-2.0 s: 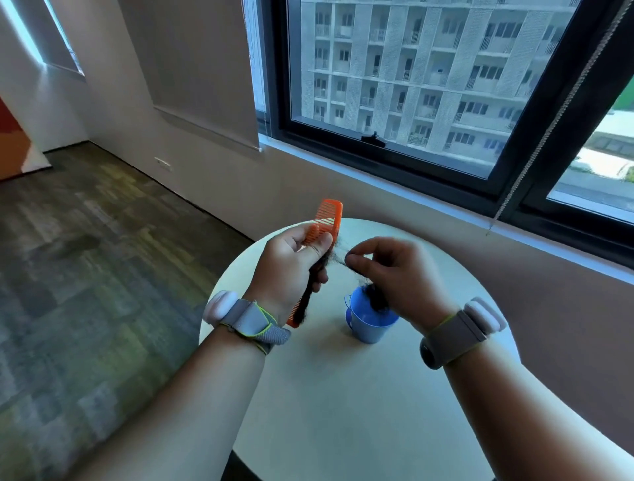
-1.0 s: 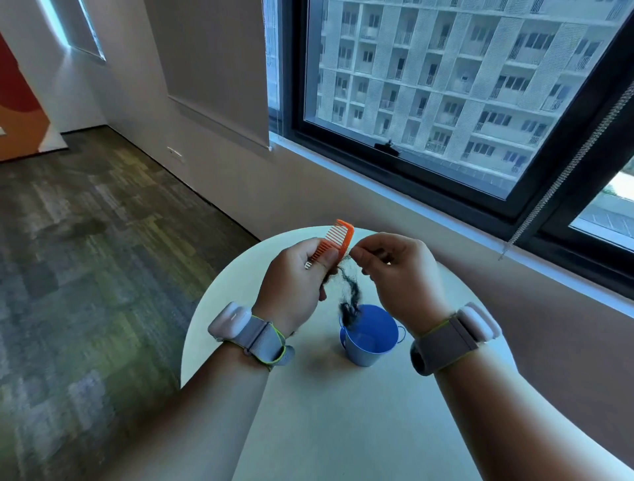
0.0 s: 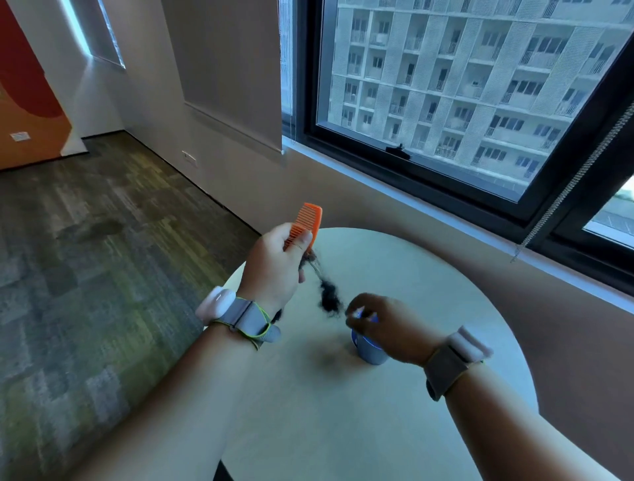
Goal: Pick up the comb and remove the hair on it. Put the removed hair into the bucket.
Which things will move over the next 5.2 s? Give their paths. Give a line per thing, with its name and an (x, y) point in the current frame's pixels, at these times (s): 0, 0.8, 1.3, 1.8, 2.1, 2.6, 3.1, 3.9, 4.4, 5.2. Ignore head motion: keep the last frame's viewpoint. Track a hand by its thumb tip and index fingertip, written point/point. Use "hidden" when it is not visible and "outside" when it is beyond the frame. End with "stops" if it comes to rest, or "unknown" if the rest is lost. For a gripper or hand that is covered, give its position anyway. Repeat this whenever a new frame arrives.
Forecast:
orange comb: (300, 236) (330, 242) (314, 256) (294, 272) (298, 274) (258, 323) (313, 287) (314, 317) (338, 304) (369, 314)
clump of black hair: (329, 297) (331, 314) (381, 304) (339, 319) (348, 288) (405, 229) (339, 313) (371, 247) (390, 311) (381, 339)
left hand: (306, 230)/(308, 244) (347, 246)/(340, 247) (331, 269)/(324, 270) (312, 277)/(297, 287) (310, 276)/(306, 288) (269, 325)/(264, 340) (333, 286)/(330, 295) (320, 321)/(314, 331) (341, 314)/(349, 305) (382, 316)/(379, 315)
right hand: (349, 314)/(347, 316) (324, 288)/(322, 280) (374, 273)/(367, 291) (320, 299)/(313, 303) (345, 256)/(333, 273) (399, 192)/(389, 212) (325, 327)/(333, 285) (354, 247)/(356, 269) (392, 308)/(394, 282) (392, 319)/(385, 312)

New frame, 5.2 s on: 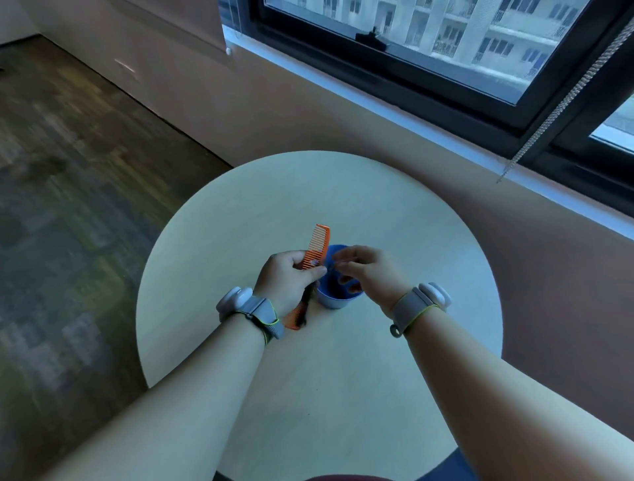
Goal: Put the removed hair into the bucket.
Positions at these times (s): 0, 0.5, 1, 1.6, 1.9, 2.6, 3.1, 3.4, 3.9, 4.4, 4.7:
orange comb: (311, 266) (303, 237) (214, 258) (207, 287) (250, 249) (321, 242) (329, 247) (319, 262) (346, 250) (335, 262) (340, 250)
thin wisp of dark hair: hidden hidden hidden hidden (274, 235) (345, 242) (338, 254) (325, 245) (349, 250) hidden hidden
left hand: (327, 268)/(324, 266) (301, 241)/(308, 236) (212, 227)/(229, 237) (199, 254)/(220, 267) (245, 223)/(248, 228) (318, 225)/(317, 226) (292, 263)/(295, 262) (278, 244)/(281, 252) (290, 241)/(270, 248) (349, 254)/(345, 236) (326, 253)/(329, 256)
right hand: (341, 269)/(333, 261) (309, 252)/(309, 258) (261, 241)/(262, 249) (231, 284)/(233, 283) (247, 302)/(269, 254) (343, 283)/(322, 281) (370, 270)/(348, 252) (353, 288)/(331, 273) (336, 286)/(354, 269) (317, 305)/(374, 247) (325, 294)/(363, 232)

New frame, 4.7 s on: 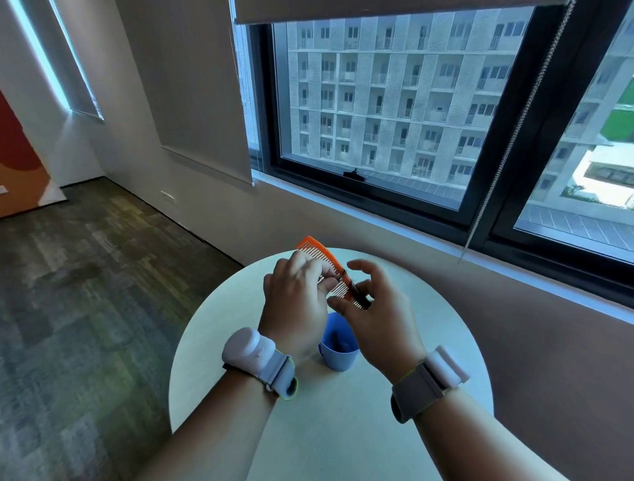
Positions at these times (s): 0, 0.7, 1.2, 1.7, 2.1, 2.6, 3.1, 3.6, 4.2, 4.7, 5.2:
orange comb: (335, 273) (327, 271) (333, 261) (340, 278) (318, 278) (334, 269) (330, 269) (326, 271) (326, 257) (326, 255) (340, 267)
left hand: (328, 277)/(330, 279) (327, 270)/(327, 266) (341, 266)/(340, 281) (336, 272)/(332, 277) (310, 282)/(303, 287) (315, 281)/(323, 273) (321, 272)/(311, 281) (304, 280)/(306, 274) (347, 264)/(337, 279) (336, 259)/(321, 271) (327, 266)/(322, 272)
right hand: (329, 297)/(345, 264) (324, 294)/(331, 265) (335, 279)/(340, 287) (334, 283)/(347, 290) (329, 280)/(340, 301) (332, 275)/(341, 269) (332, 285)/(339, 271) (325, 286)/(332, 276) (334, 276)/(325, 277) (333, 271)/(327, 281) (352, 265)/(340, 266)

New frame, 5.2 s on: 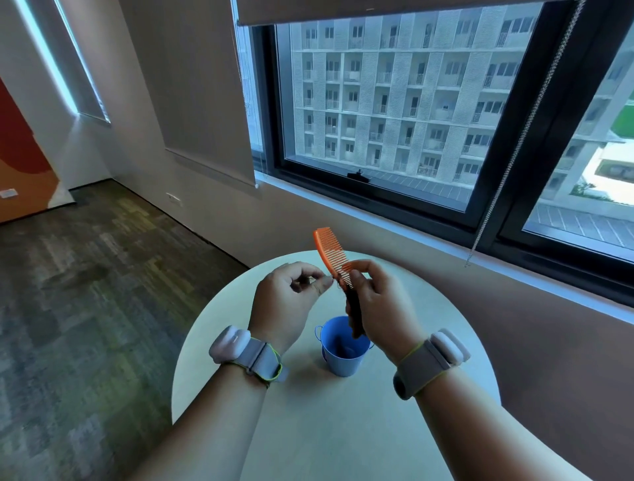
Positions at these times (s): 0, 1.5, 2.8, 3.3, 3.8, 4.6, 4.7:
orange comb: (343, 274) (350, 268) (358, 270) (348, 266) (335, 263) (338, 250) (334, 253)
thin wisp of dark hair: (336, 278) (317, 280) (331, 284) (331, 303) (328, 284) hidden hidden
left hand: (329, 274)/(324, 280) (285, 261)/(288, 271) (304, 294)/(300, 276) (336, 272)/(337, 276) (325, 258)/(326, 265) (330, 256)/(328, 265) (327, 260)/(323, 269)
right hand: (355, 272)/(342, 273) (362, 269)/(353, 269) (370, 269)/(361, 269) (345, 275)/(339, 281) (341, 280)/(338, 269) (340, 258)/(329, 262) (340, 262)/(330, 259)

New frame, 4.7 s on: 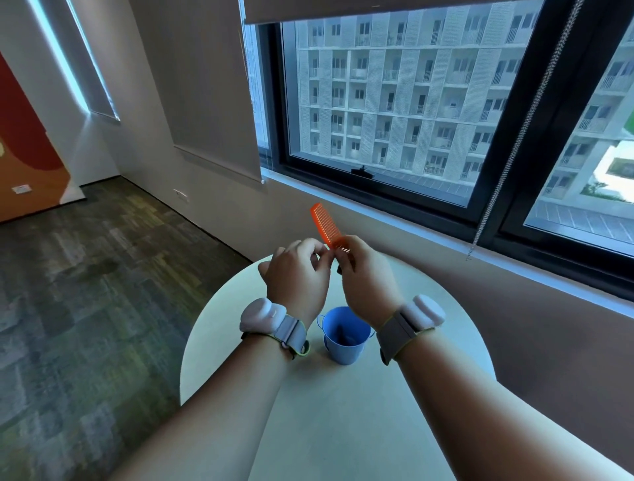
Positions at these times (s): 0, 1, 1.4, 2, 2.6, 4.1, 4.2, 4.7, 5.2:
orange comb: (334, 240) (344, 256) (356, 240) (343, 252) (334, 251) (353, 242) (353, 243) (350, 245) (349, 239)
thin wisp of dark hair: hidden hidden (328, 268) (319, 307) (310, 310) hidden hidden (331, 280) (329, 277)
left hand: (327, 245)/(324, 255) (341, 264)/(330, 242) (311, 284)/(320, 303) (339, 260)/(342, 261) (326, 256)/(345, 259) (338, 243)/(341, 247) (336, 245)/(343, 244) (340, 252)/(350, 254) (343, 249)/(340, 245)
right hand: (339, 248)/(331, 245) (353, 262)/(337, 250) (365, 247)/(352, 235) (348, 258)/(345, 237) (330, 263)/(328, 244) (363, 246)/(348, 237) (363, 245)/(352, 236) (365, 249)/(348, 243) (360, 243)/(348, 235)

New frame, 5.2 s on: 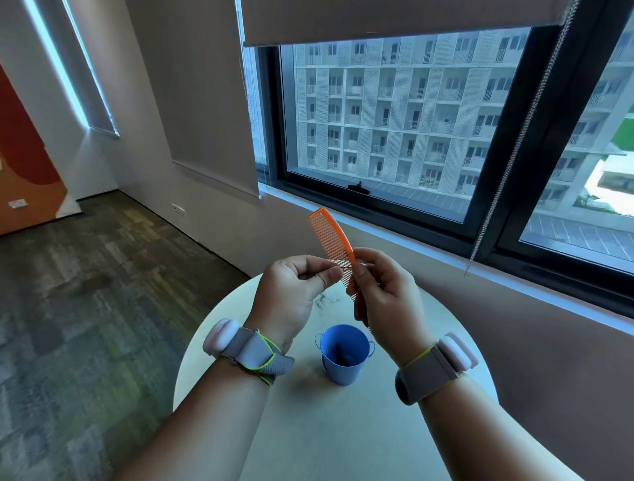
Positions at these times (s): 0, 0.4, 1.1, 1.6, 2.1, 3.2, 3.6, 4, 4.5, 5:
orange comb: (346, 262) (344, 269) (339, 272) (346, 274) (336, 281) (326, 281) (331, 269) (328, 266) (334, 262) (343, 265)
thin wisp of dark hair: (326, 300) hidden hidden (334, 285) hidden (346, 308) (345, 306) (343, 308) (341, 305) hidden
left hand: (340, 271)/(337, 268) (347, 280)/(345, 285) (332, 277)/(330, 283) (332, 281)/(327, 286) (325, 284)/(329, 274) (338, 279)/(336, 269) (324, 280)/(331, 273) (318, 278)/(323, 282) (330, 277)/(322, 261) (336, 278)/(335, 267)
right hand: (357, 265)/(345, 258) (358, 273)/(345, 275) (342, 283)/(341, 276) (353, 279)/(346, 268) (325, 294)/(325, 267) (338, 285)/(338, 288) (347, 280)/(344, 284) (347, 278)/(346, 285) (349, 273)/(344, 278) (353, 269)/(341, 266)

